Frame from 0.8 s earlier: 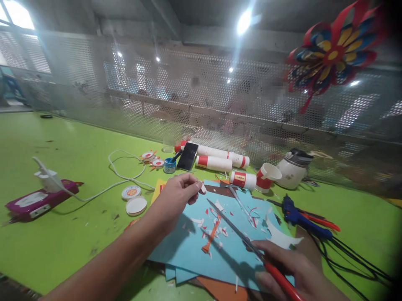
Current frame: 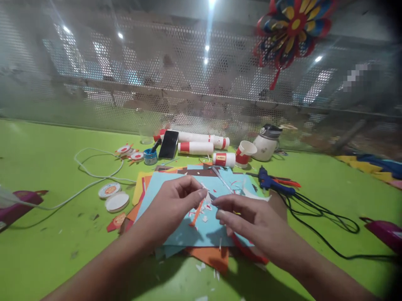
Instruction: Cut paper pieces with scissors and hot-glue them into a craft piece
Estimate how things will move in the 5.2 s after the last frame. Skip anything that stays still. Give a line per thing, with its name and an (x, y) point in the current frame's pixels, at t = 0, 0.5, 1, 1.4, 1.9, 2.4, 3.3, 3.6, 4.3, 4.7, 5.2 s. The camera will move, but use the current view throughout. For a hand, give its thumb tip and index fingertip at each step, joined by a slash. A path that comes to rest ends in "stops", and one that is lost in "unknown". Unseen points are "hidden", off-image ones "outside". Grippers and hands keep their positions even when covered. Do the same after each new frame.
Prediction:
small white paper cutout: (207, 198) (211, 205) (211, 205) (211, 206) (211, 206) (212, 206) (213, 210) stops
left hand: (210, 190)/(203, 201) (215, 196)/(209, 205) (214, 198)/(208, 207) (215, 198)/(207, 206) (215, 197)/(208, 206) (214, 198)/(207, 206) (214, 200)/(208, 210) stops
right hand: (217, 211)/(210, 208) (212, 212)/(210, 222) (212, 214)/(211, 226) (212, 214)/(209, 222) (211, 215)/(210, 227) (213, 215)/(210, 229) (220, 221)/(212, 229) (220, 221)/(212, 226) stops

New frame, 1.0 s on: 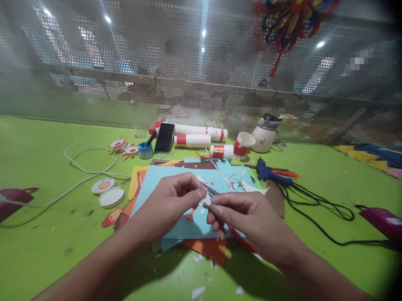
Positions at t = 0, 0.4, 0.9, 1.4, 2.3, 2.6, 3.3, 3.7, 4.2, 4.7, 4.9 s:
right hand: (208, 209)/(207, 220) (207, 209)/(205, 217) (207, 209)/(206, 221) (208, 210)/(206, 223) (216, 215)/(208, 223) stops

